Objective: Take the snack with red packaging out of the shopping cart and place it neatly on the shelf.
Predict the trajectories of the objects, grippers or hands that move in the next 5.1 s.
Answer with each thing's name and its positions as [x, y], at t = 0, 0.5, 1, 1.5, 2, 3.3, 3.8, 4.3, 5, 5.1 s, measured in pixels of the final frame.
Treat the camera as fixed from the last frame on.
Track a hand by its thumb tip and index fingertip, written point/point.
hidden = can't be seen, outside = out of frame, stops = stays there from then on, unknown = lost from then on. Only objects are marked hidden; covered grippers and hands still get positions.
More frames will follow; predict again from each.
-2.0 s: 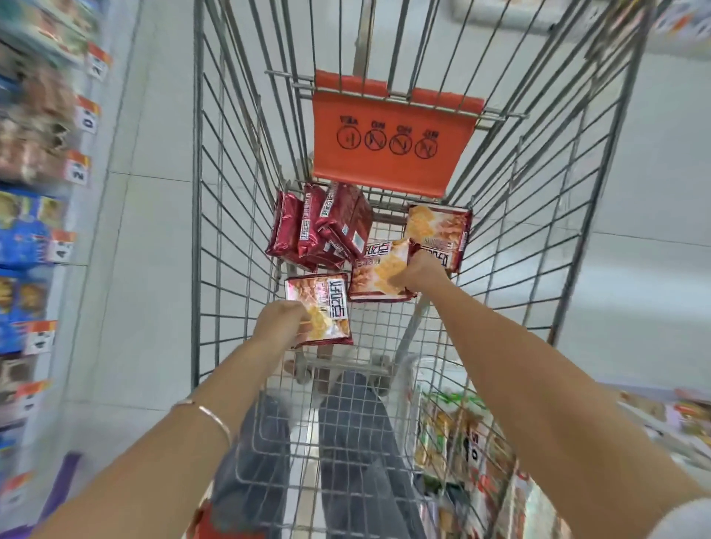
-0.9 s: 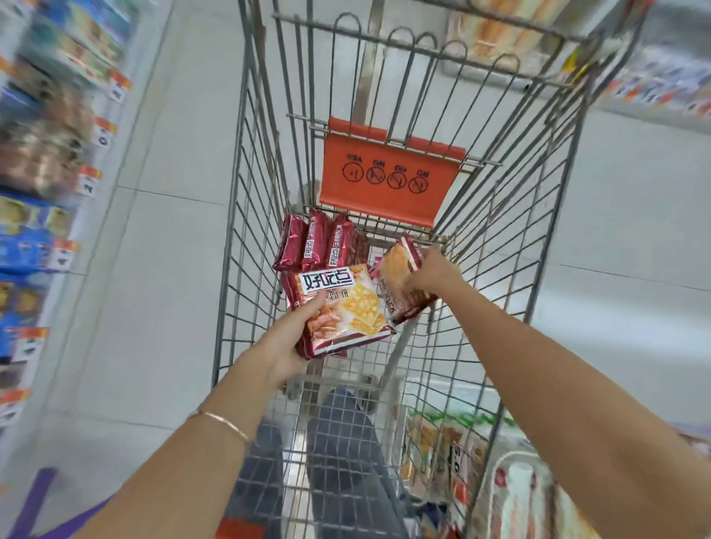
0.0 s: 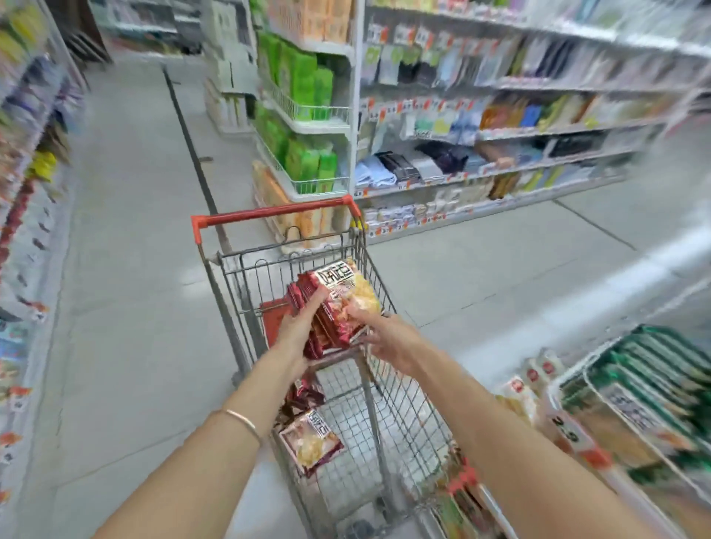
red cracker packet: [314, 318] [660, 269] outside hidden hidden hidden hidden hidden hidden hidden
red cracker packet: [327, 311] [677, 259] outside hidden hidden hidden hidden hidden hidden hidden
red cracker packet: [345, 298] [707, 243] outside outside outside hidden hidden hidden hidden hidden
red cracker packet: [310, 441] [310, 441] [310, 441] [310, 441] [310, 441] [310, 441] [310, 441] [304, 447] [313, 355] [284, 359]
left hand: [332, 285]/[316, 309] [673, 195]/[695, 250] unknown
right hand: [346, 315]/[347, 328] outside/[678, 245] unknown

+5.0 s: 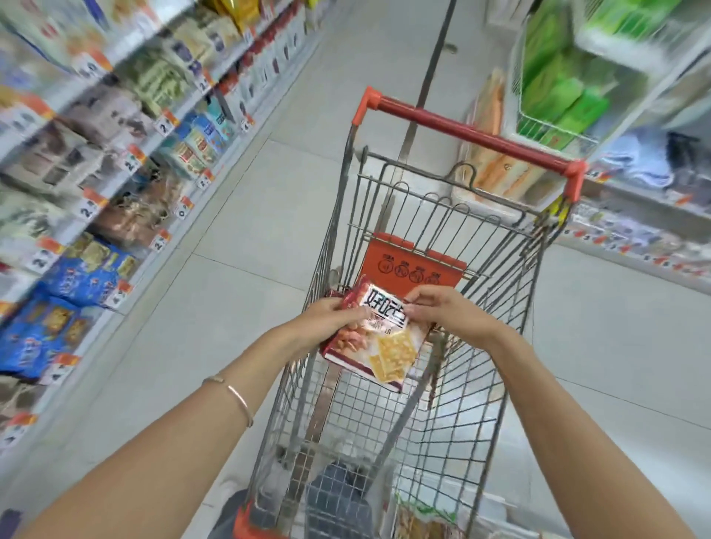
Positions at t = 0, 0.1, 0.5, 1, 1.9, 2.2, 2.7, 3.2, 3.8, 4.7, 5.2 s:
red cracker packet: [378, 335] [349, 311] [246, 284] [246, 289] [402, 289] [437, 399] hidden hidden hidden hidden hidden
red cracker packet: [365, 327] [365, 327] [363, 327] [378, 331] [454, 279] [481, 374] hidden hidden hidden hidden hidden
left hand: [376, 310]/[366, 320] [337, 290]/[337, 297] [220, 273]/[234, 275] [218, 279]/[237, 281] [418, 188]/[397, 225] [490, 313]/[455, 388] unknown
right hand: [405, 311]/[404, 314] [397, 280]/[390, 289] [357, 341]/[370, 338] [369, 345]/[376, 338] [524, 269]/[460, 285] [658, 384]/[481, 348] unknown

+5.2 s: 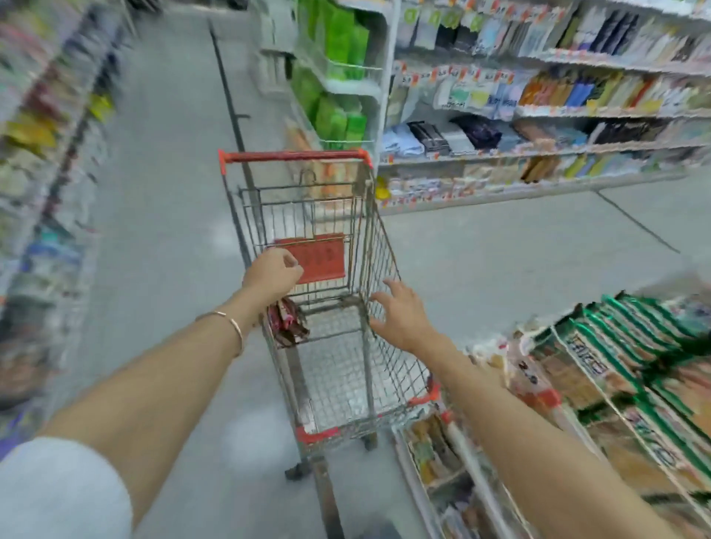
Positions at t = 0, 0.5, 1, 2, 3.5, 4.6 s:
red cracker packet: [292, 320] [292, 320] [289, 317] [275, 248] [223, 261] [387, 269]
red cracker packet: [278, 323] [278, 323] [278, 323] [278, 323] [308, 271] [436, 275]
left hand: [300, 269]/[301, 271] [231, 298]/[236, 298] [214, 333]/[221, 325] [265, 231]/[267, 247] [211, 256]/[218, 262] [364, 209]/[396, 271]
right hand: [369, 321]/[372, 297] [313, 314]/[316, 313] [281, 327]/[291, 322] [293, 224]/[290, 238] [332, 272]/[324, 278] [442, 252]/[431, 242]

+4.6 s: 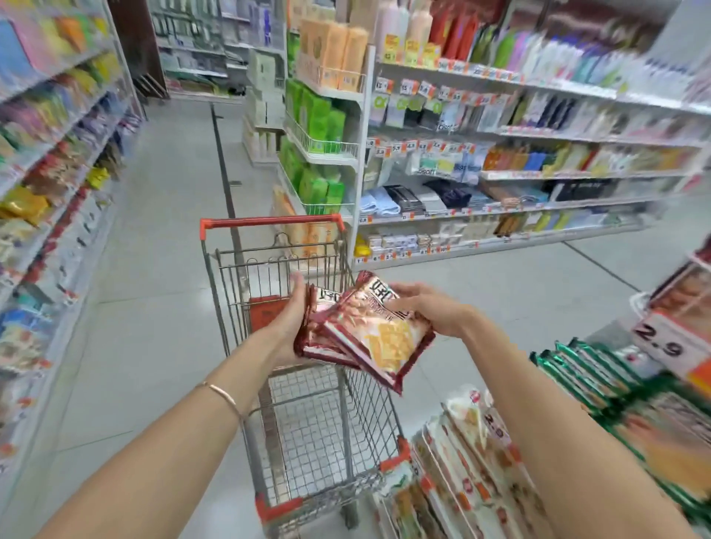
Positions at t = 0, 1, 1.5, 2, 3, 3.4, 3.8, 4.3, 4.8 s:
red cracker packet: [331, 327] outside hidden hidden hidden hidden hidden hidden hidden
red cracker packet: [379, 330] outside hidden outside outside outside outside outside outside
left hand: [308, 273]/[340, 329] outside unknown
right hand: [382, 308]/[373, 300] outside unknown

